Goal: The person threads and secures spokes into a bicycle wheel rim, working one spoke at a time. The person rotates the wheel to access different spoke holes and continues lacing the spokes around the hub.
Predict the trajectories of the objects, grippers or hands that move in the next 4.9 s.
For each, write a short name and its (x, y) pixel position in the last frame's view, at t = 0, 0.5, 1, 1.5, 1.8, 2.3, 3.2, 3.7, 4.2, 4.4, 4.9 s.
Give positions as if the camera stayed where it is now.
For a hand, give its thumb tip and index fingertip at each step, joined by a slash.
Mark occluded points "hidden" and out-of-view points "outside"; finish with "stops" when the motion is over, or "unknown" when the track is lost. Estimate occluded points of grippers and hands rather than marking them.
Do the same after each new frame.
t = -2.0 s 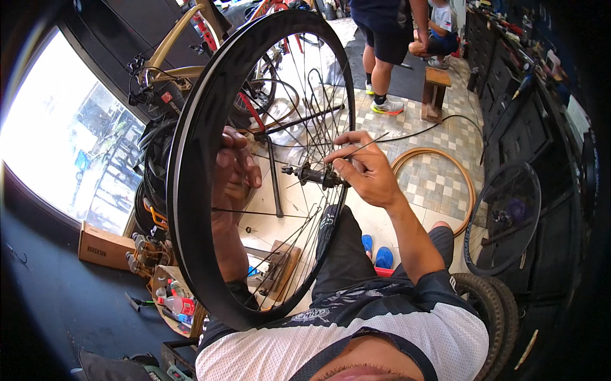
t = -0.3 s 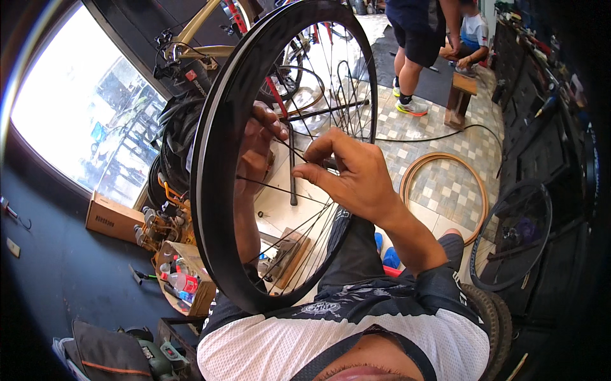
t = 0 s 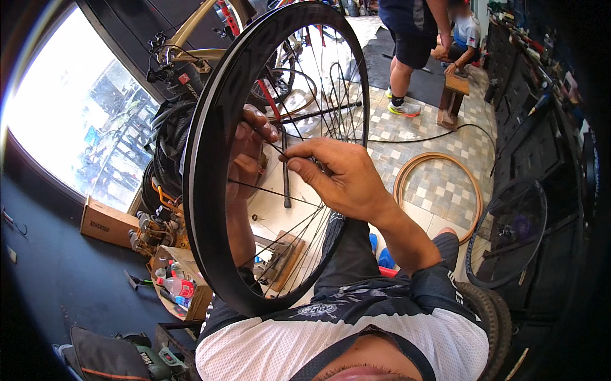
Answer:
left hand: (234, 132)/(248, 116) (232, 133)/(244, 119) (227, 139)/(236, 110) (206, 112)/(237, 76) (215, 123)/(237, 80) (213, 123)/(241, 81) (245, 72)/(270, 60) (220, 161)/(236, 149) (252, 92)/(272, 71) (241, 91)/(263, 71) (214, 81)/(235, 69)
right hand: (287, 171)/(292, 154) (282, 163)/(286, 149) (305, 132)/(309, 114) (290, 147)/(285, 131) (297, 133)/(300, 117) (300, 115)/(303, 107) (307, 110)/(308, 105) (305, 147)/(303, 135) (301, 160)/(295, 144) (302, 161)/(293, 143) (384, 122)/(383, 108)

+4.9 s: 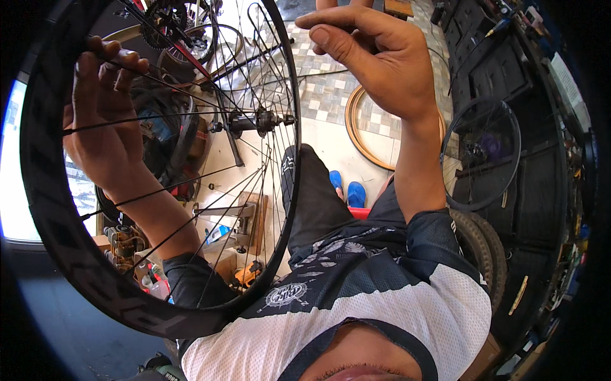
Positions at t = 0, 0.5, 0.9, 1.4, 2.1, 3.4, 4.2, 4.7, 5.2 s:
black bicycle wheel: (191, 129) (203, 126) (201, 126) (200, 127) (177, 138) (174, 142) (182, 133) (180, 136) (185, 134)
left hand: (75, 78)/(97, 48) (69, 78)/(90, 50) (68, 78)/(87, 51) (79, 66)/(95, 41) (106, 61)/(124, 40) (91, 123)/(108, 83) (96, 120)/(107, 75) (96, 122)/(105, 93) (106, 126)/(113, 89)
right hand: (310, 44)/(305, 26) (339, 38)/(335, 26) (343, 44)/(339, 32) (318, 58)/(314, 46) (200, 104)/(207, 88) (197, 116)/(200, 107) (199, 113)/(208, 103) (184, 126)/(214, 121) (189, 120)/(217, 117)

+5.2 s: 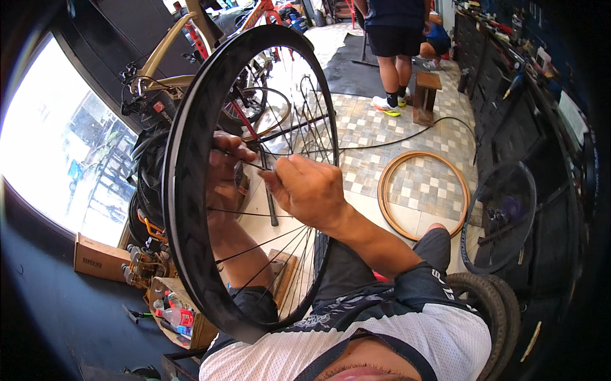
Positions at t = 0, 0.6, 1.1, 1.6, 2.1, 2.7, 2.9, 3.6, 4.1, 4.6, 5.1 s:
black bicycle wheel: (262, 183) (258, 181) (257, 181) (258, 183) (258, 183) (263, 180) (258, 186) (247, 192) stops
thin black spoke: hidden hidden hidden hidden hidden (260, 124) (261, 123) (289, 41) (354, 171) (343, 179) (329, 181)
small metal spoke wrench: hidden hidden hidden hidden hidden hidden hidden hidden (422, 186) (394, 187) (376, 194)
left hand: (209, 160)/(216, 135) (195, 147)/(208, 126) (215, 136)/(212, 112) (219, 139)/(204, 108) (217, 137)/(191, 103) (234, 105)/(253, 114) (237, 100)/(256, 114) (245, 108)/(257, 123) (272, 150)/(277, 141) (261, 154)/(274, 154) (253, 172)/(273, 161)
right hand: (262, 174)/(282, 176) (256, 178)/(278, 177) (270, 168)/(288, 161) (268, 167)/(271, 155) (273, 143)/(283, 138) (273, 143)/(285, 138) (277, 125)/(294, 126) (300, 62)/(303, 65) (411, 159)/(411, 161) (396, 180)/(396, 182) (372, 187)/(374, 187)

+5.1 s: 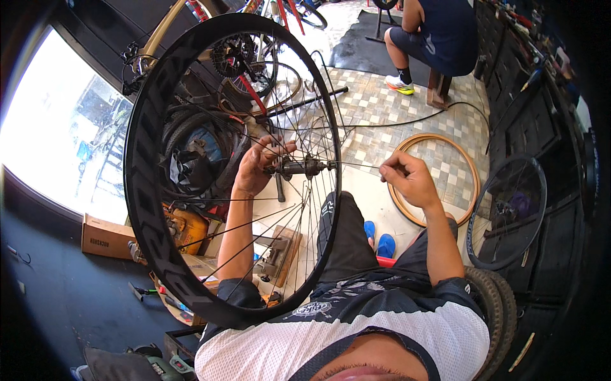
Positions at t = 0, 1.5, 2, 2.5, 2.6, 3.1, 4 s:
black bicycle wheel: (246, 170) (262, 164) (276, 159) (263, 166) (263, 166) (255, 164) (258, 162)
thin black spoke: (336, 162) (298, 130) (281, 133) (281, 145) (283, 144) hidden hidden
small metal spoke wrench: (385, 178) hidden hidden hidden hidden (364, 147) hidden
left hand: (256, 150)/(278, 138) (268, 129)/(276, 125) (199, 128)/(201, 106) (217, 150)/(228, 110) (219, 146)/(232, 111) (204, 143)/(219, 124) (201, 136)/(218, 117)
right hand: (381, 171)/(383, 170) (316, 134)/(312, 126) (323, 128)/(317, 123) (320, 135)/(315, 129) (319, 135)/(315, 130) (364, 100)/(358, 98) (269, 163)/(267, 144)

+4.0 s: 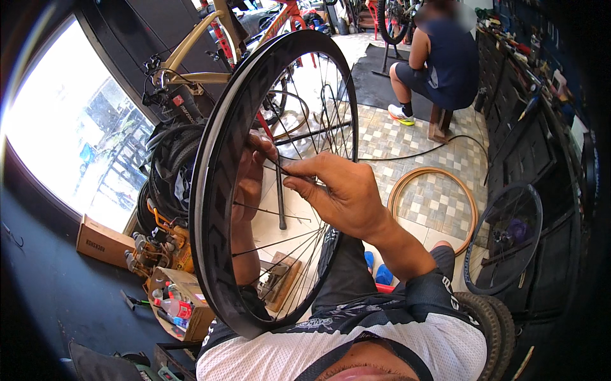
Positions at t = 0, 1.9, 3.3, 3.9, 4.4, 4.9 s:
black bicycle wheel: (282, 184) (279, 193) (264, 192) (273, 190) (265, 188) (268, 190)
left hand: (234, 155)/(249, 140) (243, 159)/(253, 131) (134, 190)/(217, 155) (161, 255)/(226, 214) (158, 224)/(224, 204) (206, 164)/(219, 142)
right hand: (290, 185)/(291, 168) (275, 191)/(278, 170) (295, 158)/(289, 146) (324, 111)/(333, 103) (272, 140)/(274, 131) (270, 150)/(255, 131)

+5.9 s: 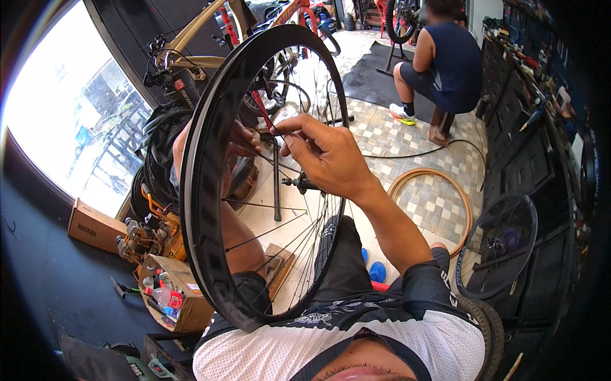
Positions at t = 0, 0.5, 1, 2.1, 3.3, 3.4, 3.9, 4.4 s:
left hand: (224, 129)/(231, 117) (227, 132)/(230, 116) (234, 137)/(253, 122) (228, 159)/(239, 141) (248, 100)/(262, 86) (255, 104)/(270, 86) (251, 100)/(271, 86) (241, 106)/(265, 82)
right hand: (288, 142)/(280, 126) (271, 153)/(273, 129) (261, 174)/(275, 159) (292, 159)/(287, 144) (295, 157)/(289, 141) (298, 156)/(294, 140) (302, 156)/(297, 141) (303, 155)/(297, 142)

